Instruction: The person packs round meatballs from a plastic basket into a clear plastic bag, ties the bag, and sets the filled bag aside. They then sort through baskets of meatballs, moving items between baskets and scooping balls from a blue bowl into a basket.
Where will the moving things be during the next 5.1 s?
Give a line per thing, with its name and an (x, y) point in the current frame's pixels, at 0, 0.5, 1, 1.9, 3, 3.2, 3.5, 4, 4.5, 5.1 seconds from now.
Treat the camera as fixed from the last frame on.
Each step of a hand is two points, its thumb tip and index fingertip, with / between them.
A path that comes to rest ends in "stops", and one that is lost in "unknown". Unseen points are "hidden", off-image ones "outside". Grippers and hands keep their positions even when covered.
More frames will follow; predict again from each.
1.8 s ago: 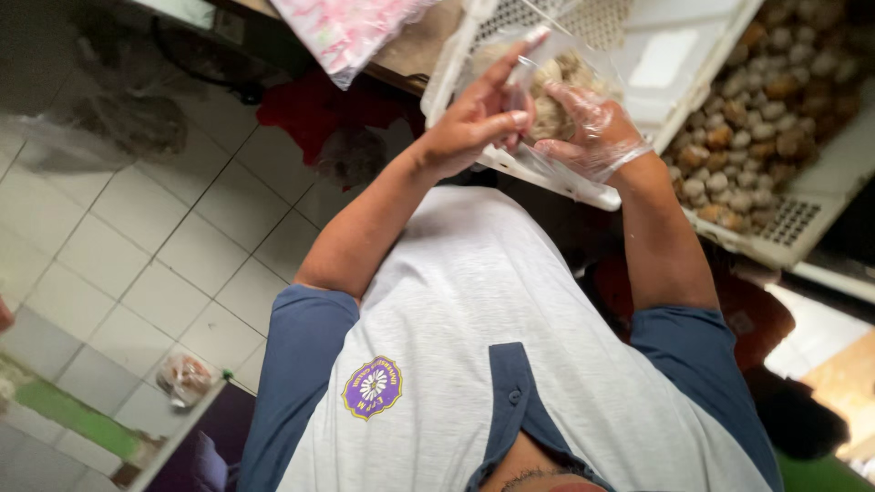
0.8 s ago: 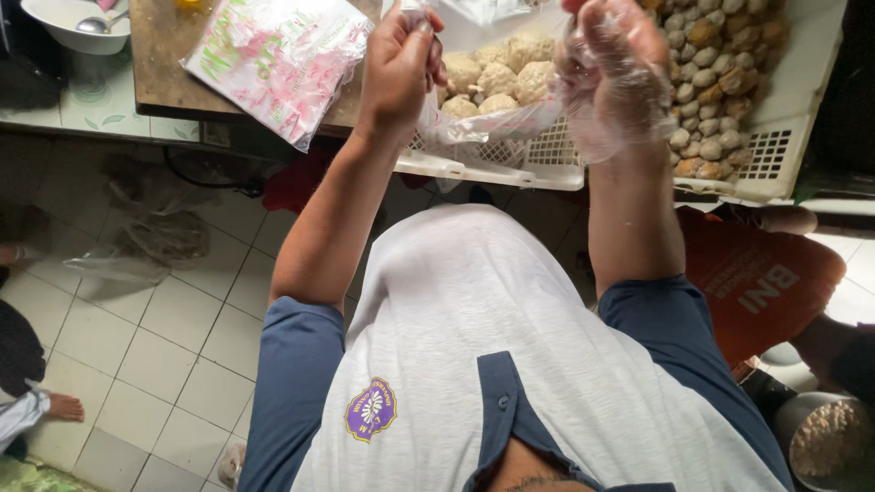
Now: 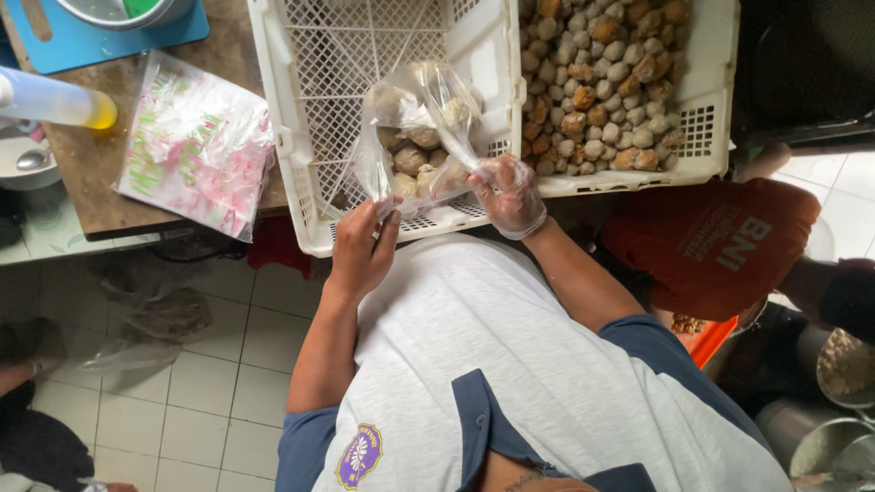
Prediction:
clear plastic bag of meatballs: (418, 134) (418, 145) (413, 136) (413, 128) outside outside outside outside outside outside
left hand: (397, 210)/(397, 198) (410, 231)/(413, 216) (417, 215)/(417, 195) (465, 131)/(465, 124) outside outside outside outside outside outside/(271, 428)
right hand: (470, 174)/(477, 164) (460, 178)/(467, 166) (471, 168)/(480, 159) (502, 159)/(499, 141) (478, 151)/(478, 128) (477, 145)/(478, 122) (478, 137)/(479, 116) (483, 133)/(484, 119) (478, 130)/(483, 120) (483, 140)/(484, 129)

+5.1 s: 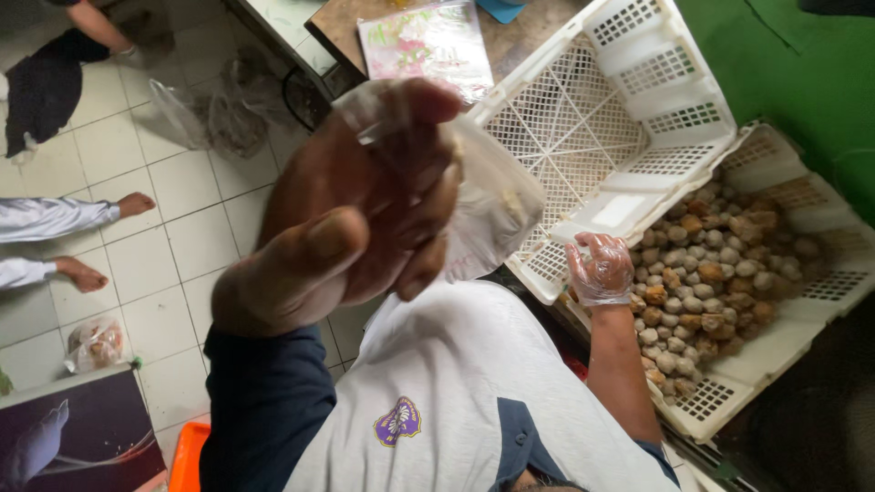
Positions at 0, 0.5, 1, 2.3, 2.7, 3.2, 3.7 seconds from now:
clear plastic bag of meatballs: (485, 198) (628, 197) (531, 174) (551, 173) (552, 168) (545, 178) (552, 181)
pair of large pale meatballs: hidden hidden hidden hidden hidden (667, 203) (612, 159)
left hand: (347, 236)/(452, 111) (628, 149)/(658, 123) (568, 234)/(594, 198) (496, 206)/(513, 174) (508, 216)/(528, 181) (481, 207)/(505, 178) (489, 213)/(511, 185)
right hand: (570, 247)/(579, 241) (591, 250)/(596, 232) (570, 261)/(579, 257) (509, 215)/(517, 195) (505, 227)/(514, 209) (695, 193)/(646, 174) (676, 145)/(688, 143)

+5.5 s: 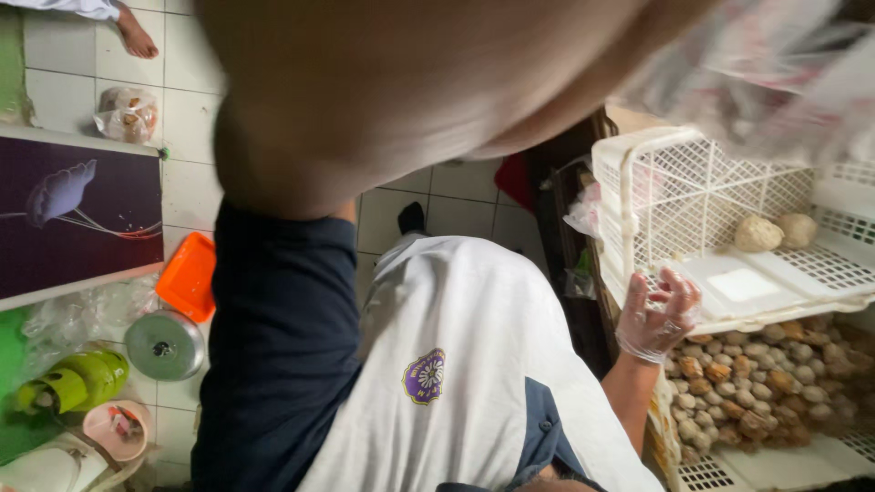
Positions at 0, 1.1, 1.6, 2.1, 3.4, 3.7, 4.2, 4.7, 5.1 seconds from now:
clear plastic bag of meatballs: (766, 75) (330, 23) (386, 16) outside (744, 245) (718, 238) (726, 251) stops
left hand: outside/(620, 3) outside outside outside (691, 262)/(738, 234) (659, 237)/(679, 228) (658, 248)/(686, 234) (648, 244)/(690, 225) (643, 247)/(684, 224)
right hand: (637, 273)/(665, 271) (536, 104)/(544, 90) (420, 242)/(430, 253) (408, 274)/(412, 277) (606, 466)/(614, 481) (714, 398)/(752, 403) (717, 273)/(721, 271) (768, 359)/(768, 357) (654, 366)/(658, 358)

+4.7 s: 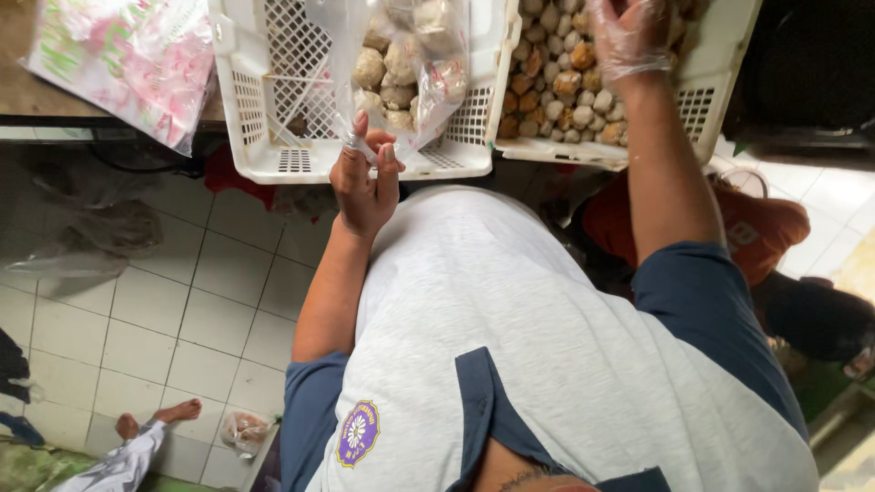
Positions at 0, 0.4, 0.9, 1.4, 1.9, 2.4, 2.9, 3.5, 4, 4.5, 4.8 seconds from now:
clear plastic bag of meatballs: (403, 68) (404, 70) (402, 47) (409, 79) (405, 74) (406, 70) (401, 68) (398, 75) (404, 82) (401, 78) (405, 68)
brown fried meatball: hidden hidden hidden hidden hidden hidden (535, 86) (373, 85) (381, 86) (375, 85) hidden
left hand: (384, 145)/(361, 111) (386, 152)/(357, 118) (388, 158)/(363, 132) (388, 160)/(353, 128) (387, 154)/(353, 121) (386, 157)/(352, 125) (391, 153)/(357, 120) (392, 154)/(363, 117) (384, 163)/(349, 128) (391, 156)/(355, 122) (388, 157)/(350, 119)
right hand: outside (569, 103)/(563, 93) (391, 105)/(374, 95) (534, 110)/(528, 103) (543, 113)/(535, 105) (541, 119)/(533, 107) (519, 93)/(509, 93) (489, 35)/(482, 32) (534, 107)/(532, 100) (520, 83)/(501, 91) (394, 112)/(382, 76)

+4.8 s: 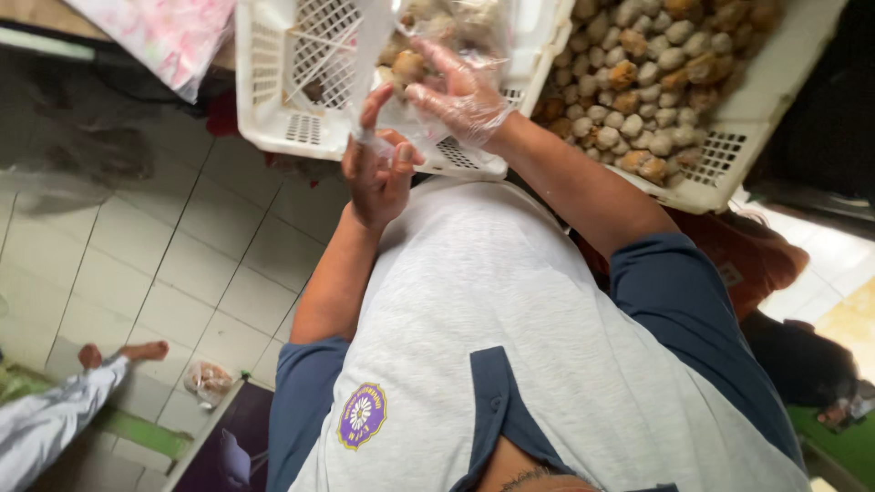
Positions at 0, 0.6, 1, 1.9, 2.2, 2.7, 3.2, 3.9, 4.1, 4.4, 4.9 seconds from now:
clear plastic bag of meatballs: (437, 55) (441, 64) (442, 60) (443, 54) (443, 52) (438, 49) (436, 72) (435, 59) (436, 52) (446, 35) (444, 28)
brown fried meatball: hidden hidden hidden hidden hidden hidden hidden hidden (529, 138) (440, 125) hidden
left hand: (402, 144)/(369, 99) (399, 151)/(365, 108) (404, 149)/(372, 106) (386, 152)/(350, 110) (384, 152)/(347, 108) (403, 143)/(368, 101) (404, 150)/(373, 108) (393, 150)/(358, 106) (392, 149)/(359, 105) (394, 150)/(361, 109) (396, 144)/(364, 102)
right hand: (417, 97)/(412, 56) (609, 100)/(607, 86) (490, 120)/(471, 107) (576, 121)/(577, 110) (684, 97)/(687, 81) (472, 128)/(451, 119) unknown

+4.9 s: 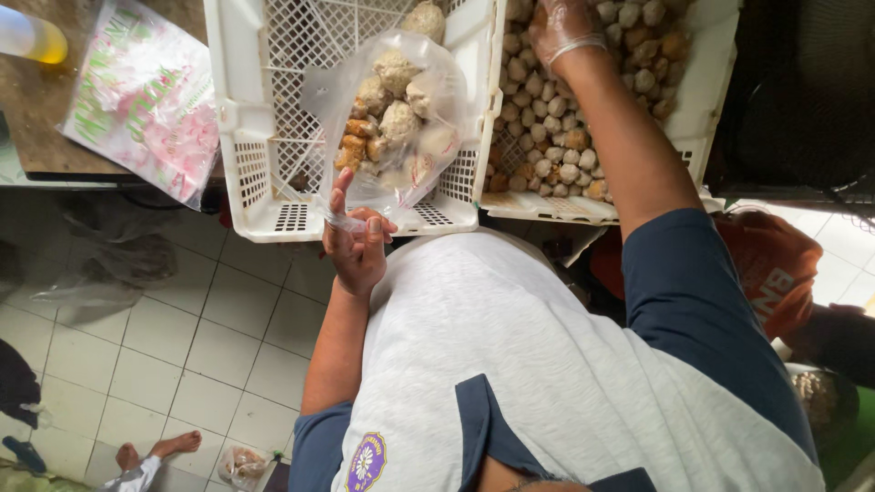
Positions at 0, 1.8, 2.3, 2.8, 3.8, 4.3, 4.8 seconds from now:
right hand: (528, 3)/outside (468, 180)/(439, 175) unknown

